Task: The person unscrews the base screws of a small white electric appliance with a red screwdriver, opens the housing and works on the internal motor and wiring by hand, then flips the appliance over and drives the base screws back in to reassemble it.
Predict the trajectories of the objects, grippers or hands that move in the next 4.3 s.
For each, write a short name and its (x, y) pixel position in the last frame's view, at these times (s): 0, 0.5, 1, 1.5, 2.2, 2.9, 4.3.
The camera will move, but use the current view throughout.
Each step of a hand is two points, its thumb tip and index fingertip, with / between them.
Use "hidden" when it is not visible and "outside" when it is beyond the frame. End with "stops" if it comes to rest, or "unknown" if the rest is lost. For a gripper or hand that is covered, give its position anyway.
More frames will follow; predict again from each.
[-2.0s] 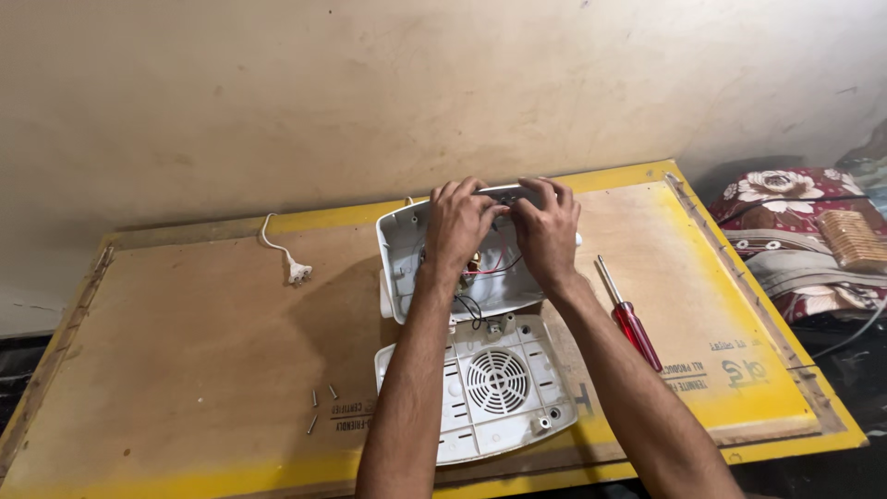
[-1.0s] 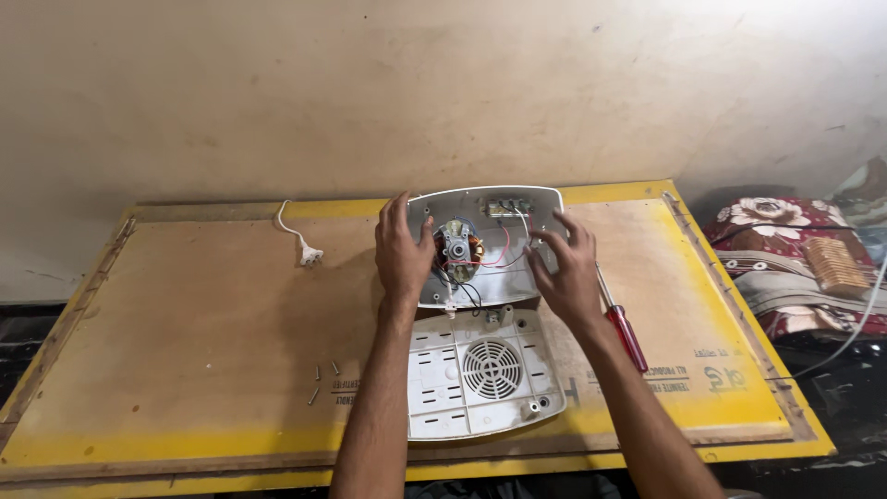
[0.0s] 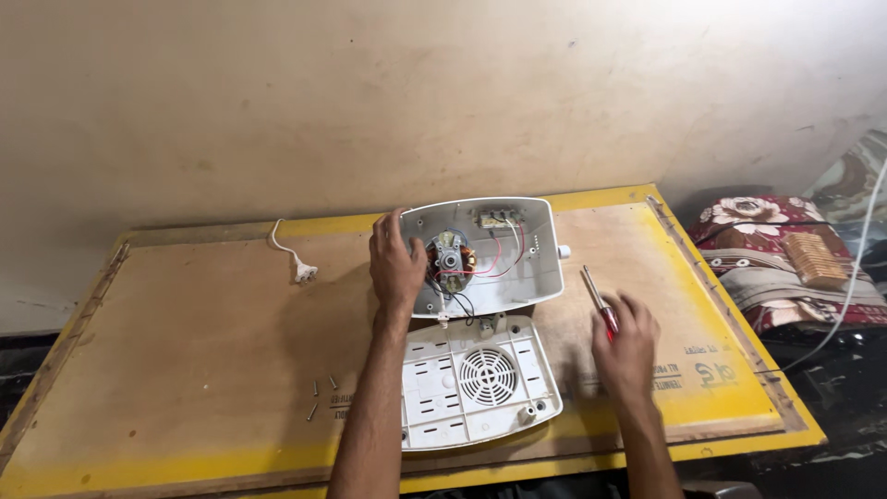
red-handled screwdriver: (607, 317) (597, 297) (584, 292) (628, 241) (577, 271) (576, 271) (579, 264)
left hand: (414, 239)/(399, 211) (416, 225)/(395, 201) (418, 232)/(402, 200) (493, 196)/(484, 172) (492, 237)/(500, 208) stops
right hand: (597, 314)/(605, 295) (620, 337)/(628, 335) (574, 299)/(596, 300) (637, 253)/(658, 240) (577, 288)/(598, 276) (576, 288)/(597, 279) (593, 287)/(596, 264)

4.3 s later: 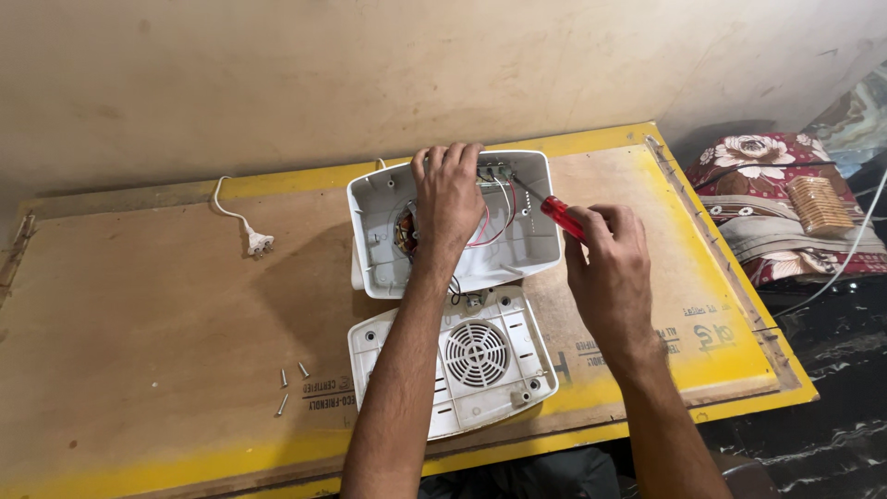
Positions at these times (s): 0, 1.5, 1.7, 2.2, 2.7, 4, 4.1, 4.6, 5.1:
red-handled screwdriver: (556, 211) (549, 205) (543, 197) (545, 198) (548, 202) (547, 201) (548, 192) (550, 189) (541, 186)
right hand: (569, 234)/(573, 210) (556, 225)/(549, 196) (553, 212)/(544, 187) (547, 213)/(564, 206) (568, 226)/(552, 205) (552, 225)/(572, 211) (564, 205)/(570, 195) (574, 208)/(579, 197) (544, 197)/(569, 207)

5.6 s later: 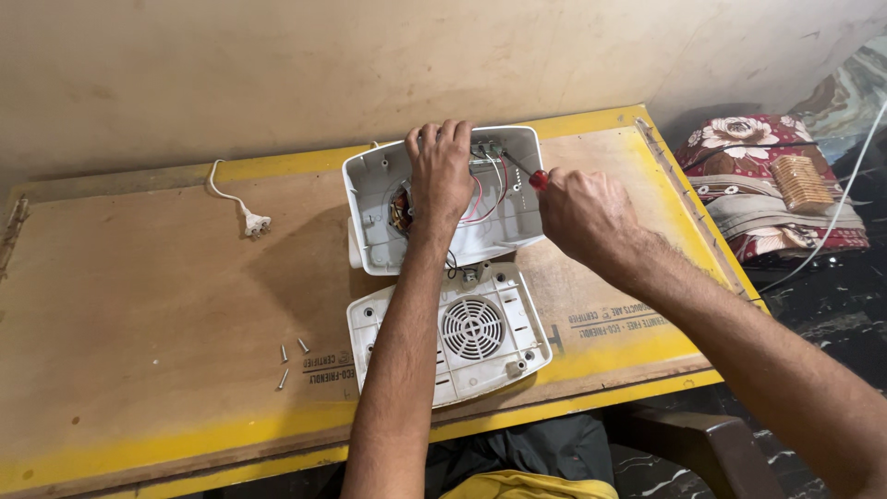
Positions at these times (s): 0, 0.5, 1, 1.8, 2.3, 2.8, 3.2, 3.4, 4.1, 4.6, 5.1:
red-handled screwdriver: (539, 180) (538, 173) (543, 177) (532, 170) (530, 173) (538, 178) (539, 177) (545, 177) (542, 201) (534, 211) (533, 214)
left hand: (452, 161)/(466, 126) (451, 161)/(466, 127) (454, 160)/(468, 127) (457, 162)/(467, 128) (455, 158)/(467, 126) (453, 159)/(466, 124) (454, 158)/(466, 126) (459, 161)/(472, 129) (455, 185)/(468, 150) (449, 193)/(464, 157) (450, 195)/(463, 159)
right hand: (548, 194)/(565, 206) (561, 191)/(564, 176) (548, 174)/(571, 202) (550, 178)/(556, 189) (534, 179)/(548, 179) (543, 174)/(562, 200) (553, 195)/(559, 177) (539, 190)/(552, 180) (548, 217)/(563, 190) (534, 230)/(558, 208) (526, 232)/(558, 219)

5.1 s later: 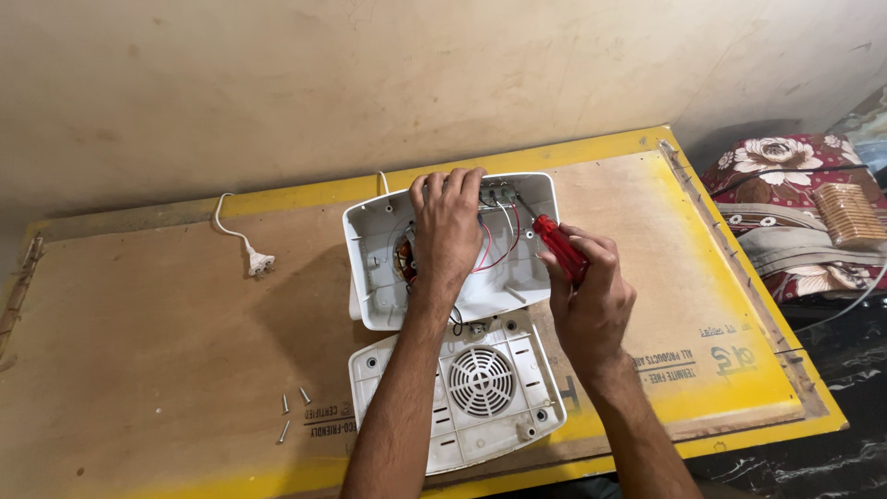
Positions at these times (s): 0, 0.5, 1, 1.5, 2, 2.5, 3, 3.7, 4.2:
red-handled screwdriver: (550, 233) (567, 214) (546, 231) (584, 219) (521, 219) (512, 236) (496, 245) (508, 248) (500, 245)
left hand: (465, 209)/(478, 172) (464, 206)/(477, 170) (464, 205)/(476, 170) (461, 170)/(457, 142) (426, 177)/(420, 160) (438, 191)/(438, 170) (445, 201)/(445, 177) (439, 206)/(442, 181) (441, 208)/(444, 183)
right hand: (543, 251)/(576, 238) (571, 224)/(609, 203) (545, 250)/(563, 235) (592, 239)/(623, 224) (529, 242)/(548, 220) (518, 262)/(531, 250) (503, 291)/(488, 264) (504, 276)/(531, 260) (512, 282)/(504, 275)

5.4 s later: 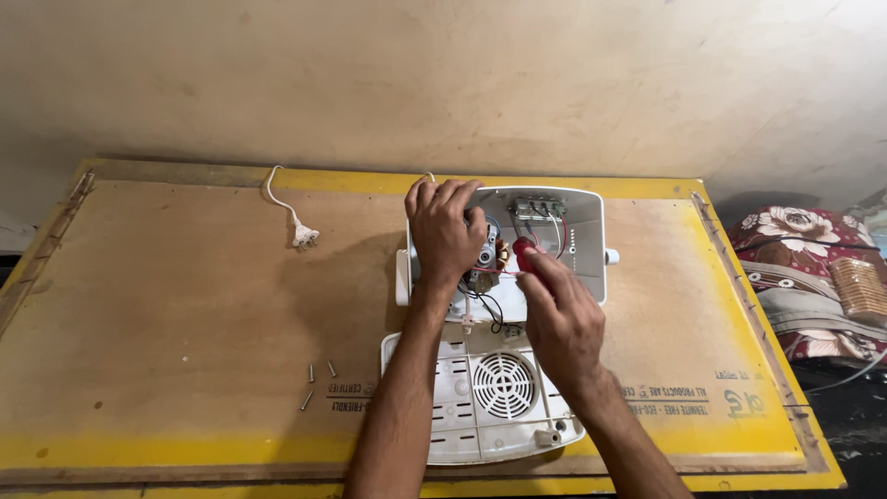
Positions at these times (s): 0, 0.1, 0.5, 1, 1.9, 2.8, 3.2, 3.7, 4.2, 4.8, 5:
red-handled screwdriver: (524, 251) (526, 248) (641, 262) (623, 340) hidden (627, 357) stops
left hand: (470, 208)/(477, 183) (467, 203)/(474, 181) (457, 197)/(464, 171) (449, 196)/(453, 170) (484, 231)/(496, 212) (488, 252)/(499, 231) (488, 249)/(498, 229) (485, 249)/(496, 228) (488, 249)/(500, 228) (489, 243)/(507, 219) (487, 241)/(506, 219)
right hand: (519, 280)/(521, 270) (519, 281)/(530, 270) (633, 292)/(671, 301) (620, 356)/(638, 367) (514, 228)/(520, 207) (514, 242)/(518, 232) (521, 241)/(529, 233) (519, 241)/(524, 227) (518, 240)/(521, 231) (535, 238)/(541, 212) (539, 236)/(537, 220)

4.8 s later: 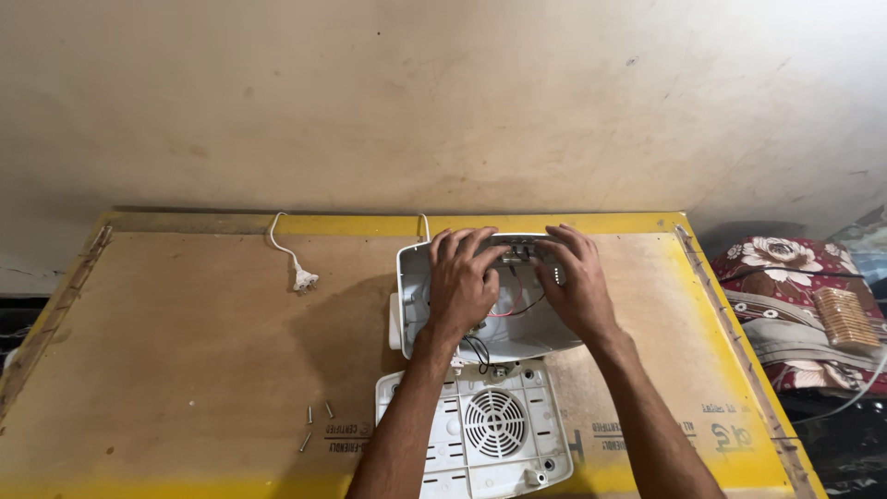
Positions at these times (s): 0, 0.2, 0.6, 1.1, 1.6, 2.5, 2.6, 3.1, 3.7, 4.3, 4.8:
white vented base cover: (473, 428) (473, 428) (473, 428) (473, 428) (473, 428) (459, 416) (455, 419) (474, 414) (465, 362) (502, 304) (492, 286)
left hand: (488, 272)/(504, 248) (486, 270)/(503, 249) (483, 270)/(501, 249) (483, 272)/(504, 250) (487, 255)/(499, 240) outside/(470, 453) (470, 493)/(477, 446) (470, 438)/(463, 415) (397, 392)/(408, 371) (439, 384)/(418, 357) (415, 345)/(390, 306)
right hand: (532, 266)/(537, 241) (537, 264)/(534, 249) (532, 267)/(526, 249) (524, 264)/(526, 252) (545, 285)/(549, 263) (550, 448)/(555, 407) (547, 451)/(552, 414) (571, 419)/(554, 410) (567, 426)/(551, 410) (598, 331)/(600, 298) (582, 289)/(584, 261)

